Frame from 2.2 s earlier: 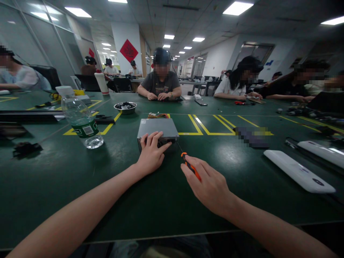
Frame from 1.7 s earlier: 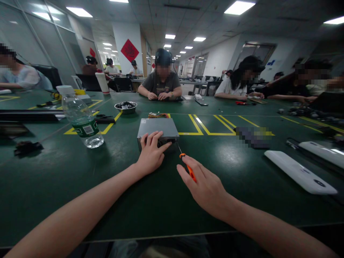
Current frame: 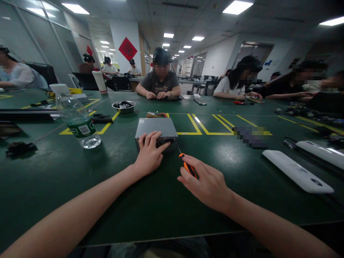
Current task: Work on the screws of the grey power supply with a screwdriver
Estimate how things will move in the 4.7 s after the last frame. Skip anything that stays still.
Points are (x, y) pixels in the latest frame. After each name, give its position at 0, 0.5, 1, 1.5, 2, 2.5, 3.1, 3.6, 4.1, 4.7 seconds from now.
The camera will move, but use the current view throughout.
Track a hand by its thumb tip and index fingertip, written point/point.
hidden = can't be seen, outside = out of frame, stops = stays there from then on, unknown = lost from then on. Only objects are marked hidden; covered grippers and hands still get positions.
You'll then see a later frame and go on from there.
orange and black screwdriver: (187, 164) (188, 163) (190, 159) (191, 157) (194, 156) (195, 156) (191, 160) (185, 158) (184, 157) (184, 155)
left hand: (159, 152)/(170, 143) (159, 153)/(170, 143) (160, 153)/(171, 145) (162, 154)/(175, 144) (164, 154)/(176, 143) (166, 155)/(175, 143) (163, 157)/(174, 150) (160, 155)/(169, 147) stops
right hand: (184, 177)/(181, 171) (188, 173)/(183, 170) (191, 167)/(187, 163) (192, 168)/(187, 162) (192, 161)/(197, 157) (194, 161)/(197, 157) (193, 165)/(193, 161) (187, 166)/(186, 160) (186, 165)/(185, 158) (185, 162)/(185, 155)

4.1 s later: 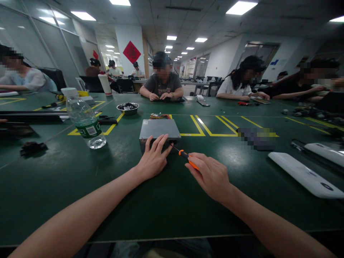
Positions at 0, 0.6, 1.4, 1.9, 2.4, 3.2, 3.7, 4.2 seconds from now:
orange and black screwdriver: (188, 158) (187, 156) (177, 166) (180, 163) (176, 162) (177, 161) (177, 163) (177, 165)
right hand: (189, 166)/(188, 159) (188, 163)/(188, 156) (177, 178)/(172, 173) (177, 175)/(173, 169) (180, 169)/(173, 163) (176, 172)/(174, 167) (180, 173)/(172, 168) (183, 174)/(172, 169)

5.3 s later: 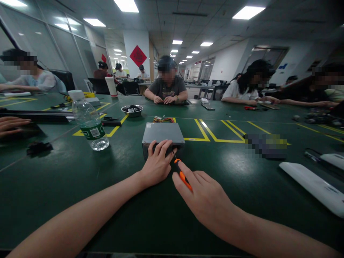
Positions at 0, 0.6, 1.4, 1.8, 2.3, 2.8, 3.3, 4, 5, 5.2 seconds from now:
orange and black screwdriver: (182, 173) (186, 169) (184, 172) (198, 173) (203, 164) (204, 163) (199, 172) (197, 169) (196, 173) (197, 175)
left hand: (169, 162)/(177, 149) (163, 153)/(169, 147) (167, 147)/(168, 142) (168, 149)/(170, 142) (170, 158)/(177, 149) stops
right hand: (186, 184)/(176, 177) (187, 177)/(181, 171) (185, 180)/(178, 175) (203, 182)/(198, 178) (208, 173)/(205, 169) (209, 170)/(205, 166) (200, 180)/(193, 177) (198, 180)/(193, 171) (199, 184)/(191, 175) (201, 185)/(190, 177)

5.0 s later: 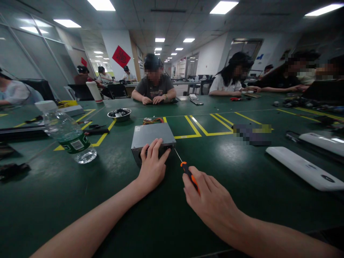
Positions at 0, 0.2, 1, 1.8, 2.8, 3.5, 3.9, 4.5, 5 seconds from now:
orange and black screwdriver: (188, 173) (188, 175) (189, 174) (191, 170) (192, 168) (195, 167) (196, 166) (191, 170) (186, 168)
left hand: (161, 162)/(170, 150) (161, 162)/(170, 150) (161, 163)/(170, 150) (164, 161)/(170, 150) (167, 161)/(171, 149) (168, 160)/(174, 150) (169, 161)/(175, 149) (169, 162)/(176, 151) (167, 163)/(170, 151)
right hand: (191, 184)/(183, 176) (194, 185)/(182, 179) (193, 183)/(184, 177) (190, 182)/(188, 175) (194, 179)/(189, 172) (195, 173)/(198, 169) (196, 171)/(199, 168) (195, 177)/(194, 171) (189, 174)/(189, 168)

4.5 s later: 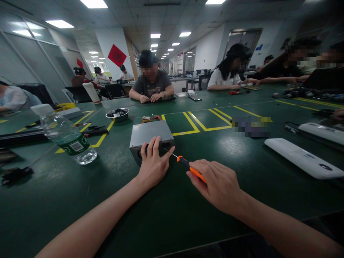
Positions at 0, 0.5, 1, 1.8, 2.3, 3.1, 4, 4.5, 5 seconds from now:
orange and black screwdriver: (188, 166) (183, 163) (181, 160) (185, 155) (171, 171) (165, 172) (169, 173) (172, 166) (174, 166)
right hand: (192, 172)/(191, 166) (186, 169)/(186, 164) (184, 166)/(185, 161) (189, 158)/(189, 153) (177, 182)/(166, 174) (169, 186)/(159, 176) (173, 183)/(164, 176) (178, 176)/(171, 169) (177, 174)/(170, 169)

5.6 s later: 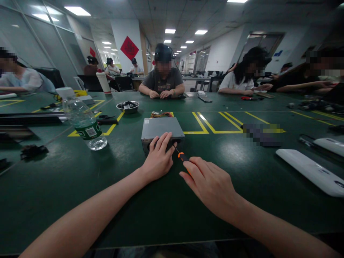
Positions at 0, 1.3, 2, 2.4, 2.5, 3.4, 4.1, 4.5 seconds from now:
orange and black screwdriver: (185, 162) (184, 167) (188, 170) (201, 165) (201, 164) (200, 165) (198, 167) (196, 171)
left hand: (171, 156)/(178, 145) (167, 143)/(168, 137) (167, 143)/(168, 137) (168, 149)/(175, 143) (168, 150)/(177, 142) stops
right hand: (186, 172)/(185, 166) (185, 177)/(181, 167) (191, 180)/(185, 174) (200, 170)/(197, 167) (200, 168)/(197, 166) (199, 169)/(199, 162) (200, 170)/(197, 166) (193, 170)/(193, 170)

